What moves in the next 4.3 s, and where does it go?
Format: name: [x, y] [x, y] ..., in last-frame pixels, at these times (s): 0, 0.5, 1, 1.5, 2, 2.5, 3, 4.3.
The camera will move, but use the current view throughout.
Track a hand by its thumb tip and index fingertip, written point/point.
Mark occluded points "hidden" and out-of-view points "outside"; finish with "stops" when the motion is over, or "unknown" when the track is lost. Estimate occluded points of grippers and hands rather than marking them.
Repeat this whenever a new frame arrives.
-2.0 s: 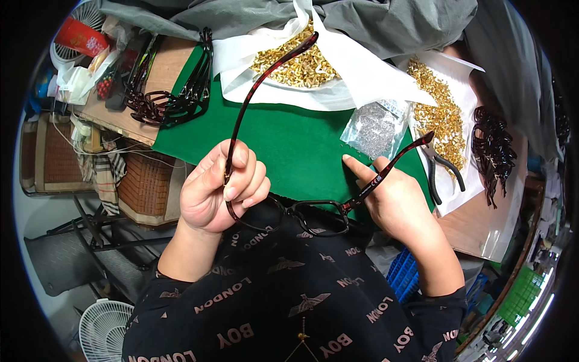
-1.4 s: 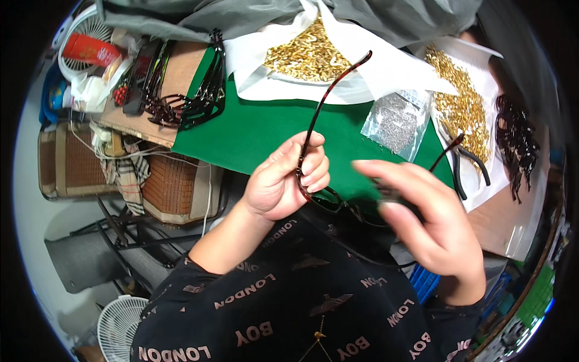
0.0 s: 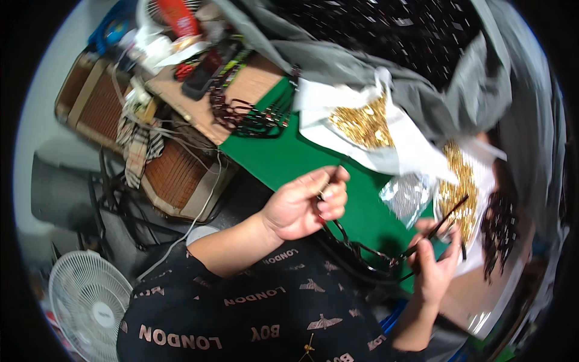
dark red eyeglass frame: [355, 249] [317, 218] [268, 135] hidden hidden hidden hidden hidden
bunch of dark eyeglass frames: [252, 110] [252, 110] [252, 110] [232, 112] [495, 251] [500, 253] hidden [499, 243]
teal and red electric screwdriver: [443, 241] [415, 202] [373, 203] [392, 221] [420, 249] [359, 194] [296, 121] [288, 94]
left hand: [324, 168]/[345, 174] [334, 258]/[329, 247] [269, 149]/[267, 152] [209, 125]/[242, 95] [409, 266]/[442, 280] [365, 211]/[379, 173] [290, 141]/[314, 117] [386, 220]/[416, 177]
right hand: [423, 239]/[444, 227] [389, 201]/[395, 180] [360, 199]/[364, 181] [341, 206]/[367, 175] [470, 260]/[486, 259] [500, 266]/[496, 267] [386, 292]/[387, 289] [402, 290]/[397, 289]

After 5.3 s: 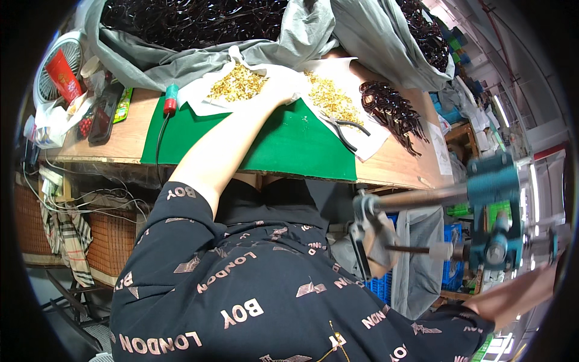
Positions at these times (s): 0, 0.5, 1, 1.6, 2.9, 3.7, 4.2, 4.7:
white cloth with gold ornaments: [238, 85] [247, 89] [234, 84] [246, 89] [253, 80] [240, 79] stops
teal hand press: hidden hidden [413, 121] [410, 116] [367, 46] [350, 36] stops
dark red eyeglass frame: hidden hidden hidden hidden hidden hidden [113, 86] [163, 76]
left hand: [301, 83]/[298, 79] [312, 82]/[306, 82] [306, 47]/[300, 63] [282, 154]/[280, 128] [232, 84]/[238, 83] outside [109, 16]/[109, 4] [165, 83]/[158, 54]

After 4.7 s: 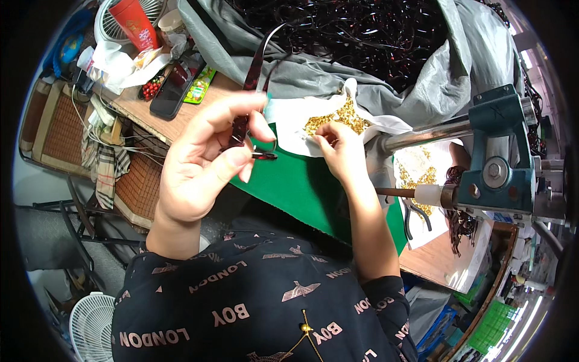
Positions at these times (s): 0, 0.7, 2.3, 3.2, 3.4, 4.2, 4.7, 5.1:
dark red eyeglass frame: [249, 136] [283, 148] [417, 201] [421, 199] [400, 194] [306, 197] [310, 199] [331, 204]
left hand: [250, 156]/[248, 86] [290, 176]/[290, 112] [431, 217]/[435, 168] [428, 216]/[441, 167] [408, 202]/[419, 163] [295, 156]/[289, 123] [335, 227]/[344, 209] [344, 229]/[359, 204]
right hand: [316, 139]/[321, 135] [315, 140]/[318, 137] [445, 215]/[448, 207] unknown

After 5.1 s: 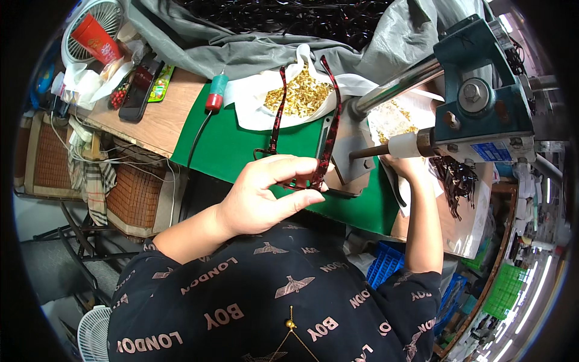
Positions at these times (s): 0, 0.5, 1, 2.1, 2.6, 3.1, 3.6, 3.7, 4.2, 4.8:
dark red eyeglass frame: [294, 172] [305, 172] [306, 168] [349, 192] [393, 167] [400, 160] [388, 161] [364, 160] [170, 129] [176, 125]
small gold ornament: hidden [388, 169] [344, 191] [362, 187] [408, 160] [399, 156] [388, 151] [364, 149] hidden hidden
left hand: [312, 198]/[323, 167] [323, 201]/[338, 158] [336, 201]/[353, 166] [356, 216]/[370, 171] [411, 177]/[406, 123] [419, 167]/[418, 121] [394, 164]/[399, 134] [370, 162]/[376, 158] [217, 121]/[205, 126] [233, 18]/[248, 9]
right hand: [385, 149]/[390, 147] [398, 174]/[402, 162] [352, 194]/[357, 180] [363, 189]/[361, 187] [429, 171]/[430, 166] unknown

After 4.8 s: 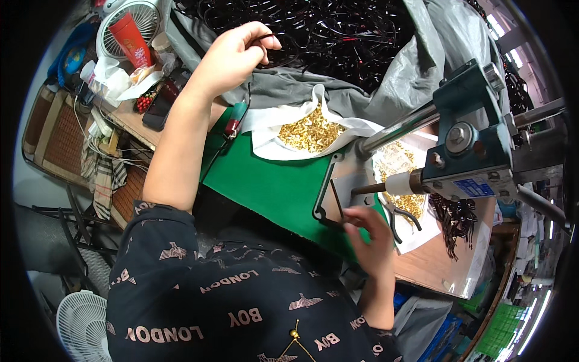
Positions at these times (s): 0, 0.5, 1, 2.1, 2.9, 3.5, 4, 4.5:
dark red eyeglass frame: [258, 50] [214, 56] [174, 101] [276, 127] [298, 153] [302, 168] [328, 196] [359, 219]
small gold ornament: hidden hidden hidden [331, 143] [324, 176] [326, 179] [350, 200] [373, 220]
left hand: [260, 51]/[274, 44] [201, 38]/[229, 28] [157, 91]/[176, 52] [304, 146]/[307, 114] [317, 176]/[327, 145] [324, 191]/[337, 155] [335, 211]/[355, 178] [367, 245]/[380, 182]
right hand: [350, 225]/[349, 212] [283, 142]/[291, 138] [302, 130]/[306, 129] [330, 146]/[337, 142] [318, 182]/[328, 174] [330, 189]/[334, 179] [340, 202]/[338, 203] [381, 208]/[378, 215]

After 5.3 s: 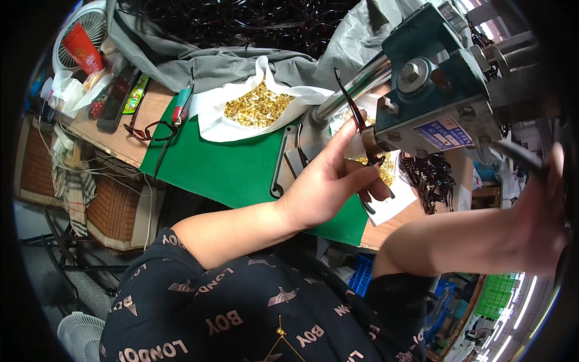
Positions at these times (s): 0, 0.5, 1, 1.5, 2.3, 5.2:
dark red eyeglass frame: [355, 158] [300, 150] [227, 168] [248, 181] [258, 179] [164, 128]
left hand: [372, 172]/[365, 118] [285, 126]/[301, 118] [208, 138]/[196, 113] [272, 197]/[281, 156] [285, 193]/[289, 143] [176, 141]/[176, 125]

